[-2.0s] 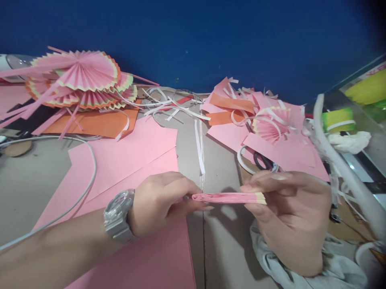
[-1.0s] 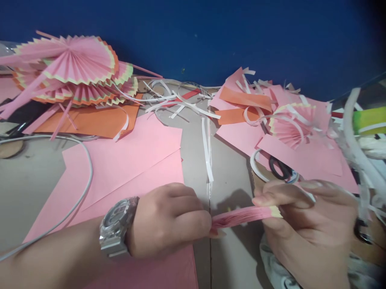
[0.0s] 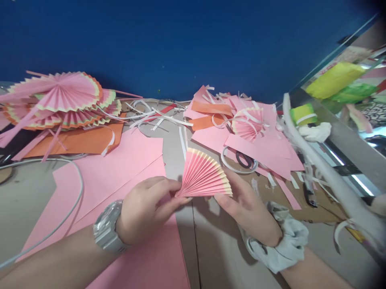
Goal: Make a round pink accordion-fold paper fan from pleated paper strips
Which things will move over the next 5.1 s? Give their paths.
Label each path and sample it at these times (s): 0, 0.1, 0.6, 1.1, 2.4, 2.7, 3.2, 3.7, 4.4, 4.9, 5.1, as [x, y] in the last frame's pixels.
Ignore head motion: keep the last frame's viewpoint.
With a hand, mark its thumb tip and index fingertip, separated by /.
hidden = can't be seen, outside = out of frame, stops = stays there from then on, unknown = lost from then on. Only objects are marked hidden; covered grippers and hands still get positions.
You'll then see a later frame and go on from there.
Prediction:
pink pleated paper strip with yellow edges: [202, 177] [200, 174] [184, 168] [183, 192] [177, 193] [178, 192] [173, 197] [172, 209] stops
small white paper scrap: hidden hidden hidden hidden hidden hidden [263, 207] [213, 214] [159, 185] [157, 152] hidden
left hand: [186, 198]/[181, 193] [187, 198]/[179, 191] [178, 168]/[177, 182] [182, 173]/[178, 189] [182, 175]/[184, 179] [178, 173]/[183, 175] [174, 178]/[177, 191] [194, 222]/[188, 205] [165, 181]/[172, 192] [149, 156]/[159, 151] [146, 159]/[154, 149]
right hand: [214, 192]/[205, 178] [213, 185]/[207, 183] [216, 187]/[204, 183] [220, 285]/[197, 206] [229, 167]/[223, 174] [206, 153]/[203, 164] [222, 2]/[209, 32] [198, 45]/[186, 56] [178, 12]/[168, 23] [162, 150]/[162, 151] [209, 103]/[206, 105]

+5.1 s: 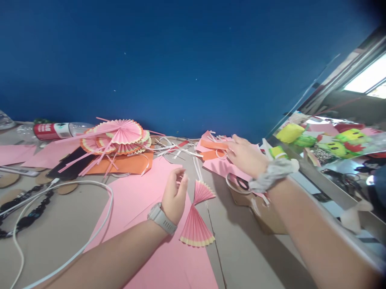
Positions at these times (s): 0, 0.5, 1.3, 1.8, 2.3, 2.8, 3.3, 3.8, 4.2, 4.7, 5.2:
white double-sided tape roll: [240, 183] [240, 183] [240, 183] [240, 183] [240, 183] [236, 177] [214, 192] [219, 196] [221, 209] [227, 210] [215, 206]
left hand: [185, 176]/[187, 170] [221, 220]/[206, 218] [177, 169]/[180, 173] [178, 172]/[184, 182] [180, 171]/[185, 182] [180, 172]/[185, 182] [209, 200]/[213, 206] [219, 212]/[223, 215] [222, 224]/[228, 228] [226, 228]/[228, 222] [221, 215]/[220, 214]
right hand: [221, 146]/[218, 146] [205, 133]/[204, 136] [182, 146]/[182, 142] [185, 155]/[185, 150] [229, 155]/[229, 155] [235, 181]/[239, 185] [225, 193]/[221, 184] [221, 192]/[217, 190] [224, 202]/[218, 186] [228, 191]/[224, 192] [223, 205]/[218, 193]

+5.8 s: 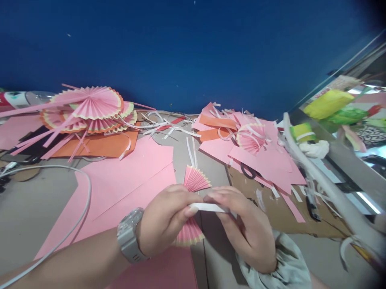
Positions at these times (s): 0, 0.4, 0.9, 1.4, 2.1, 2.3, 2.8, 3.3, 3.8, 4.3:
pink pleated paper strip with yellow edges: [191, 207] [191, 207] [191, 207] [191, 207] [191, 207] [191, 207] [191, 207] [191, 207] [185, 194] [181, 186]
white double-sided tape roll: [209, 207] [207, 204] [209, 206] [204, 202] [205, 195] [209, 190] [216, 181] [227, 174] [250, 174] [218, 184]
left hand: [197, 206]/[209, 207] [196, 202]/[209, 207] [196, 203]/[207, 207] [195, 199]/[204, 207] [189, 203]/[189, 204] [188, 194]/[188, 201] [189, 191]/[190, 202] [190, 198]/[183, 194] [183, 186]/[183, 188] [184, 171]/[187, 170]
right hand: [219, 212]/[209, 198] [221, 210]/[212, 200] [228, 209]/[233, 201] [228, 203]/[217, 202] [206, 221]/[202, 219] [204, 208]/[203, 210] [215, 196]/[206, 195] [231, 194]/[219, 191] [248, 200]/[235, 192] [210, 203]/[202, 194]

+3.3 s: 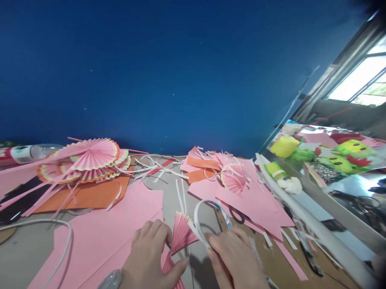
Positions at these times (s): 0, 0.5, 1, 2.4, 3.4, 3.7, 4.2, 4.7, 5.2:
pink pleated paper strip with yellow edges: [174, 249] [170, 254] [164, 245] [168, 250] [168, 247] [170, 251] [163, 261] [170, 284] [167, 288]
white double-sided tape roll: [212, 223] [230, 225] [205, 237] [202, 244] [196, 239] [195, 240] [198, 243] [197, 246] [194, 246]
left hand: [180, 256]/[172, 250] [172, 240]/[172, 243] [171, 222]/[175, 220] [172, 227]/[176, 220] [178, 236]/[177, 256] [179, 232]/[174, 262] [175, 228]/[178, 257] [184, 254]/outside [184, 254]/outside
right hand: [216, 250]/[205, 247] [229, 258]/[217, 248] [198, 263]/[191, 251] [193, 268]/[193, 264] [193, 251]/[190, 251] [190, 248]/[192, 253] [197, 257]/[194, 263] [189, 261]/[188, 265] [184, 262]/[188, 266]

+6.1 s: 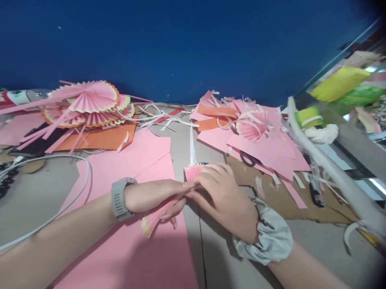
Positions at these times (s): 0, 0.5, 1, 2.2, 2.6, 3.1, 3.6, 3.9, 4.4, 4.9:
pink pleated paper strip with yellow edges: [175, 198] [180, 199] [180, 201] [190, 180] [181, 187] [173, 175] [171, 176] [180, 185] [183, 193] [185, 195]
white double-sided tape roll: [201, 177] [206, 172] [208, 170] [205, 168] [204, 172] [206, 163] [222, 162] [221, 160] [221, 160] [218, 162]
left hand: [193, 180]/[183, 212] [187, 200]/[183, 213] [186, 202]/[179, 216] [191, 182]/[181, 202] [188, 181]/[186, 196] [180, 165]/[177, 180] [181, 167]/[178, 183] [190, 180]/[192, 192] [192, 190]/[194, 201] [194, 194]/[198, 205]
right hand: [190, 190]/[194, 190] [192, 191]/[198, 191] [192, 190]/[198, 190] [200, 184]/[201, 185] [198, 182]/[203, 181] [203, 174]/[205, 179] [208, 175]/[201, 172] [209, 172]/[211, 179] [208, 171]/[212, 180] [207, 174]/[211, 180]

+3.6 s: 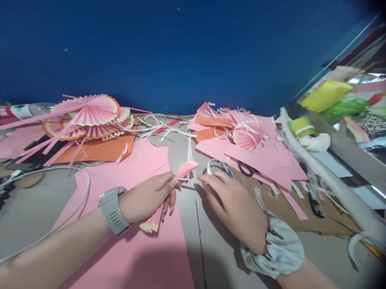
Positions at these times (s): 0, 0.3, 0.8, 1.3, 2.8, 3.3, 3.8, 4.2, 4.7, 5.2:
pink pleated paper strip with yellow edges: [169, 189] [179, 198] [182, 207] [184, 208] [188, 208] [186, 201] [193, 206] [176, 227] [180, 218] [177, 222]
white double-sided tape roll: [220, 173] [219, 171] [219, 170] [217, 172] [209, 176] [205, 180] [218, 184] [208, 185] stops
black-handled scissors: [247, 169] [247, 169] [247, 169] [247, 169] [247, 169] [247, 169] [247, 169] [251, 167] [257, 164] [271, 169]
left hand: [180, 179]/[176, 196] [189, 193]/[191, 206] [191, 204]/[193, 215] [193, 208]/[197, 219] [197, 206]/[193, 221] [195, 196]/[186, 211] [203, 204]/[193, 222] [193, 194]/[197, 210] stops
right hand: [207, 188]/[200, 184] [207, 184]/[210, 191] [206, 183]/[211, 192] [206, 186]/[209, 192] [206, 193]/[205, 193] [200, 200]/[200, 200] [209, 188]/[198, 175] [228, 173]/[221, 169] [263, 160]/[265, 170] [283, 159]/[271, 168]

